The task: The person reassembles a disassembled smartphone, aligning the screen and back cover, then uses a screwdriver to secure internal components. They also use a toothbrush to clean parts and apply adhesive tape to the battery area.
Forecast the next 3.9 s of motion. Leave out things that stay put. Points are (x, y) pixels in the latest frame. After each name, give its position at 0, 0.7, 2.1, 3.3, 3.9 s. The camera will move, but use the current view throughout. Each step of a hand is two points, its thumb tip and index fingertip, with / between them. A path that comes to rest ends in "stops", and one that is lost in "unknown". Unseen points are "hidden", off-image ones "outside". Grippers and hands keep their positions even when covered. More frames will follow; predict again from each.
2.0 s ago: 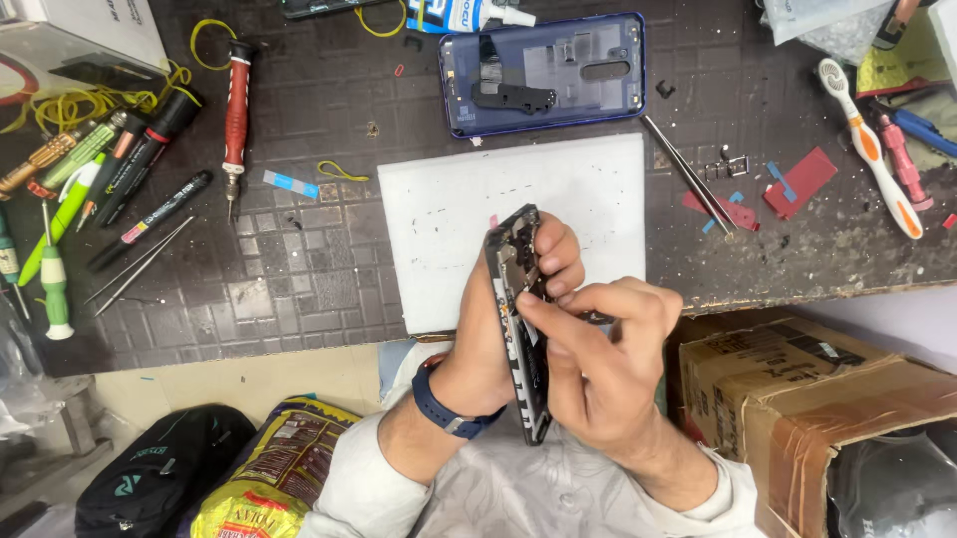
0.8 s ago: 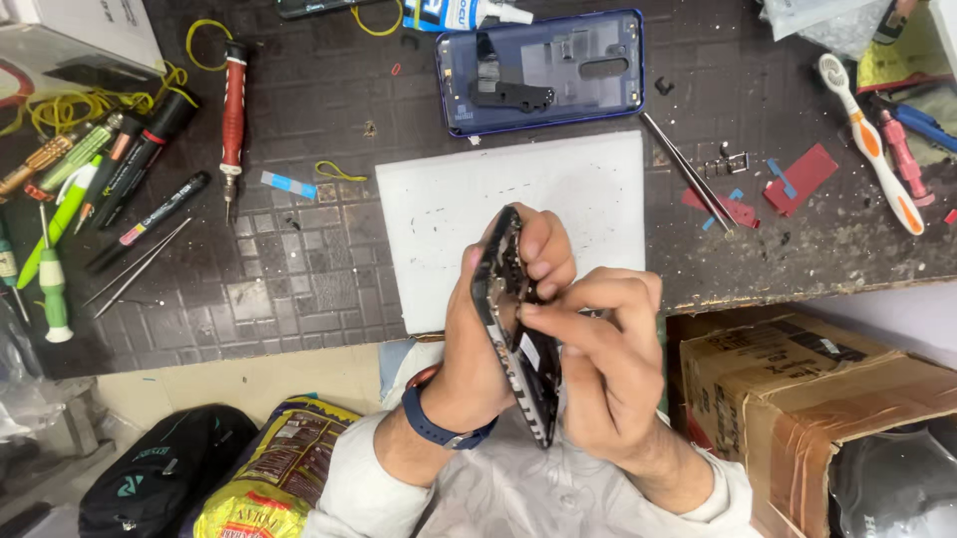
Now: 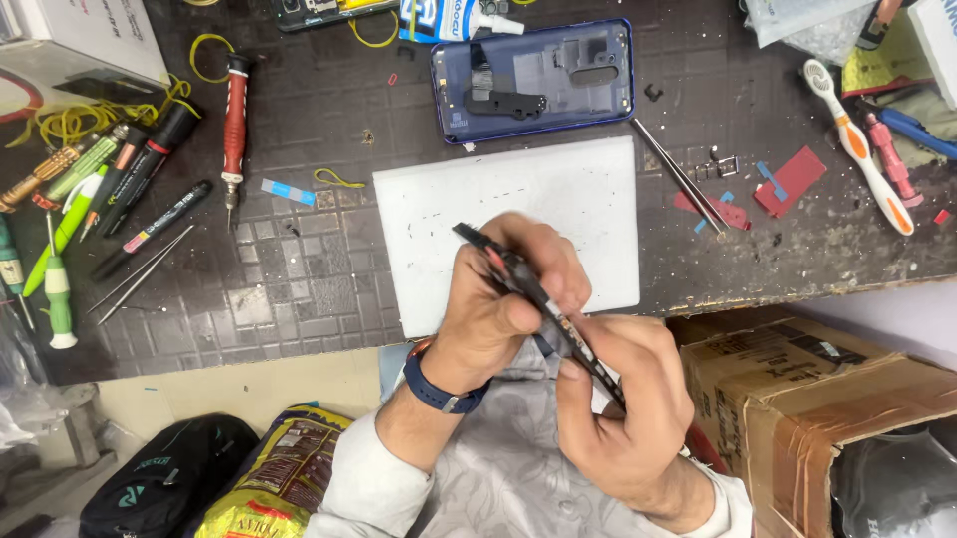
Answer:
black smartphone without back cover: (544, 311) (539, 285) (536, 269) stops
left hand: (527, 314)/(539, 268) (537, 247)/(550, 241) (536, 216)/(553, 215) stops
right hand: (568, 350)/(585, 323) (588, 298)/(581, 286) (579, 271)/(580, 267) stops

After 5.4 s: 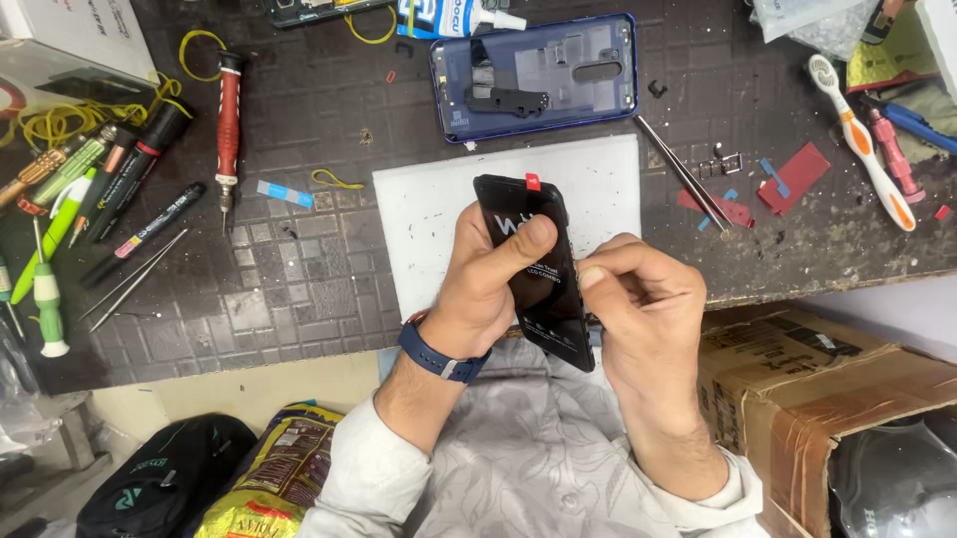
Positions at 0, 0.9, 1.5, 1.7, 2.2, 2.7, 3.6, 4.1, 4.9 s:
black smartphone without back cover: (538, 275) (538, 273) (538, 269) (537, 265) (554, 243) (554, 248) (520, 258) (512, 260) (535, 253)
white foam pad: (508, 233) (508, 233) (508, 233) (508, 233) (508, 233) (508, 233) (490, 243) (480, 249) (515, 234)
left hand: (544, 223)/(548, 230) (544, 219)/(549, 226) (545, 214)/(548, 212) (546, 210)/(550, 212) (561, 212)/(565, 187) (564, 228)/(553, 181) (463, 306)/(460, 309) (433, 316)/(446, 311) (441, 299)/(428, 241)
right hand: (586, 275)/(582, 272) (585, 273)/(579, 269) (592, 273)/(584, 263) (582, 302)/(585, 268) (595, 279)/(597, 247) (594, 287)/(600, 257) (553, 283)/(537, 281) (540, 294)/(530, 287) (566, 300)/(557, 284)

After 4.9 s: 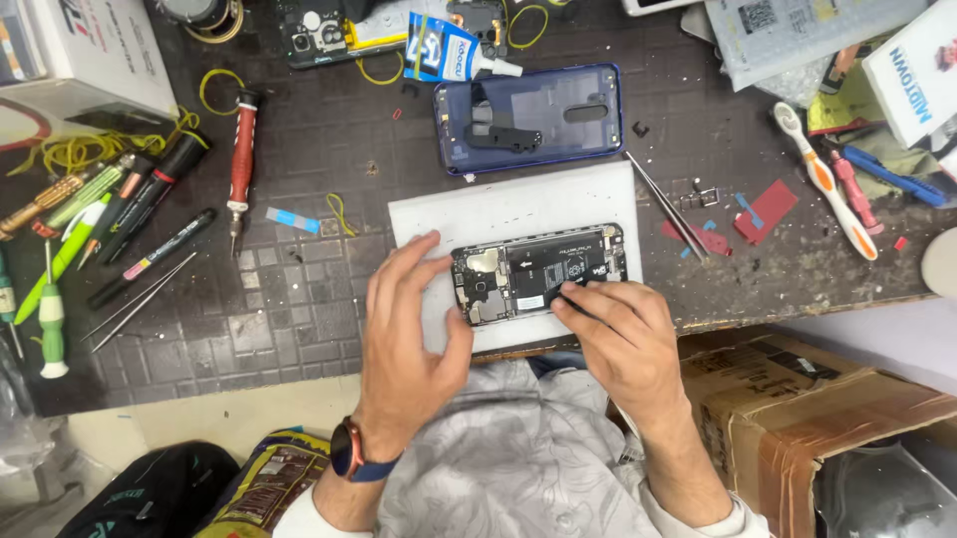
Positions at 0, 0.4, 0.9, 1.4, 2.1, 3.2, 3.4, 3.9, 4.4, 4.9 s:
small black phone speaker module: (504, 138) (504, 138) (526, 142) (551, 296) (531, 340) (560, 352) (566, 362) (568, 379) (573, 390) (579, 396)
orange and white toothbrush: (822, 176) (822, 176) (822, 176) (822, 176) (822, 176) (640, 374) (654, 367) (662, 365) (671, 372) (697, 386)
left hand: (451, 316)/(441, 260) (519, 324)/(451, 230) (513, 319)/(452, 233) (514, 352)/(460, 285) (505, 317)/(530, 301) (554, 335)/(574, 313) (562, 342)/(584, 321) (570, 356)/(589, 333) (577, 359)/(594, 336) (579, 369)/(599, 349)
right hand: (569, 319)/(561, 303) (554, 206)/(562, 172) (518, 153)/(529, 134) (568, 313)/(589, 321) (817, 233)/(843, 202) (638, 358)/(619, 359) (638, 362)/(630, 364) (641, 363)/(645, 376) (647, 367)/(652, 376) (683, 379)/(687, 378)

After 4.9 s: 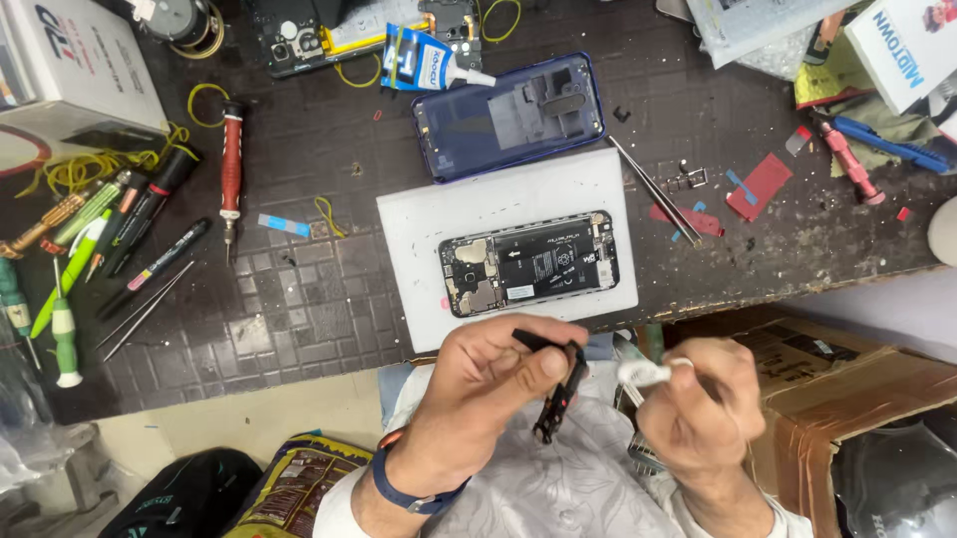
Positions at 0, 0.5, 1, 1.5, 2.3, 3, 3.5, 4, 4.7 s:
small black phone speaker module: (561, 389) (563, 392) (567, 395) (564, 394) (557, 381) (560, 387) (557, 378) (540, 372) (559, 362)
orange and white toothbrush: (680, 372) (666, 368) (670, 370) (667, 369) (654, 342) (654, 378) (736, 316) (611, 355) (621, 383)
left hand: (557, 362)/(578, 341) (563, 359)/(584, 339) (567, 365)/(587, 343) (563, 360)/(581, 340) (554, 351)/(572, 334) (552, 353)/(571, 334) (537, 348)/(559, 330) (514, 337)/(532, 317) (532, 345)/(539, 323)
right hand: (672, 367)/(670, 365) (651, 354)/(657, 364) (659, 352)/(678, 351) (656, 355)/(656, 368) (652, 342)/(641, 341) (664, 335)/(681, 338) (736, 312)/(742, 293) (617, 367)/(589, 354) (606, 395)/(626, 341)

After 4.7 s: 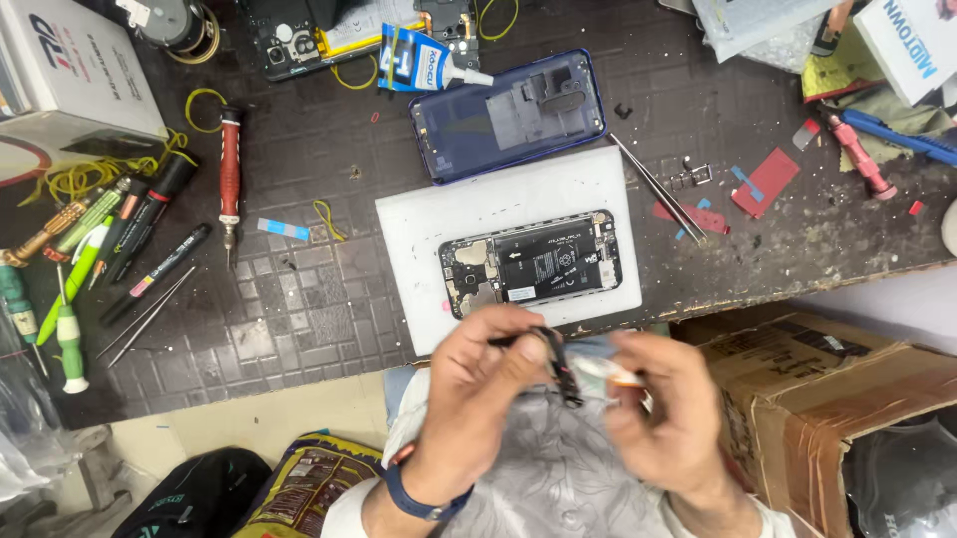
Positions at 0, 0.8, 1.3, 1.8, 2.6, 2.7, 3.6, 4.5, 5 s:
small black phone speaker module: (558, 363) (651, 284) (669, 272) (751, 255) (702, 322) (697, 339) (622, 244) (621, 234) (628, 236)
orange and white toothbrush: (622, 384) (680, 304) (699, 298) (778, 284) (752, 326) (739, 350) (668, 211) (633, 188) (647, 191)
left hand: (531, 347)/(537, 325) (468, 39)/(458, 3) (455, 19)/outside unknown
right hand: (607, 396)/(627, 341) (649, 312)/(668, 294) (668, 305)/(690, 291) (742, 286)/(759, 285) (723, 320)/(739, 311) (710, 335)/(718, 325) (626, 237)/(630, 222) (609, 211)/(609, 198) (619, 214)/(625, 196)

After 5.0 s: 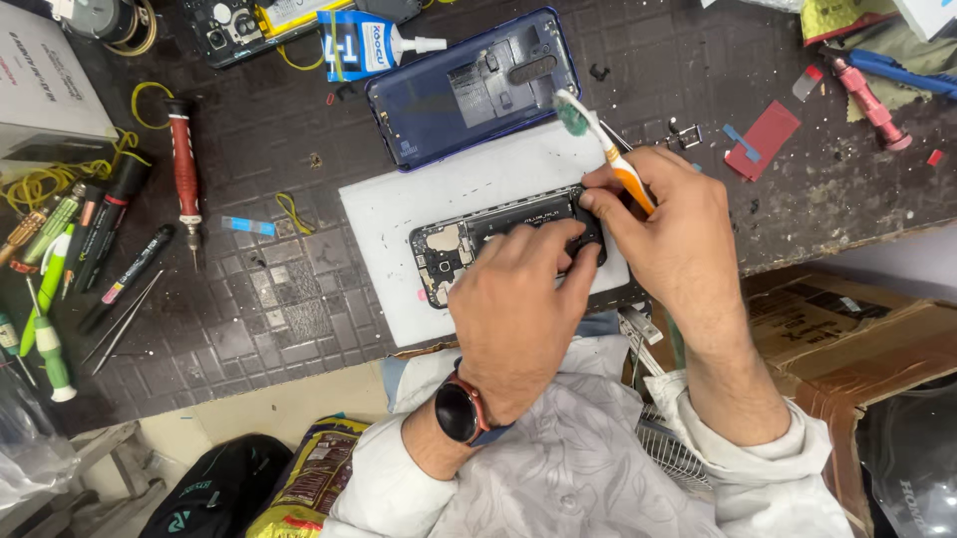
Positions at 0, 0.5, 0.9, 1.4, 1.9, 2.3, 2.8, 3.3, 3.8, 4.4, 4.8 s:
orange and white toothbrush: (619, 167) (640, 244) (609, 275) (755, 140) (744, 135) stops
round metal speaker magnet: (114, 19) (114, 19) (114, 19) (114, 19) (114, 19) (114, 19) (114, 19) (107, 17) (109, 43) (457, 289) (491, 285)
left hand: (589, 252)/(576, 237) (592, 258)/(575, 231) (582, 270)/(577, 228) (577, 276)/(578, 224) (659, 363)/(639, 278) (625, 356)/(623, 262) (148, 63)/outside (130, 65)/outside (156, 104)/(44, 20) (455, 319)/(421, 279) (482, 329)/(477, 285)
right hand: (591, 194)/(597, 174) (612, 248)/(617, 226) (619, 269)/(619, 233) (780, 197)/(791, 150) (675, 360)/(654, 272) (890, 414)/(791, 290) (678, 261)/(713, 248) (659, 254)/(681, 242) (657, 254)/(675, 242) (578, 321)/(612, 301) (499, 325)/(513, 298)

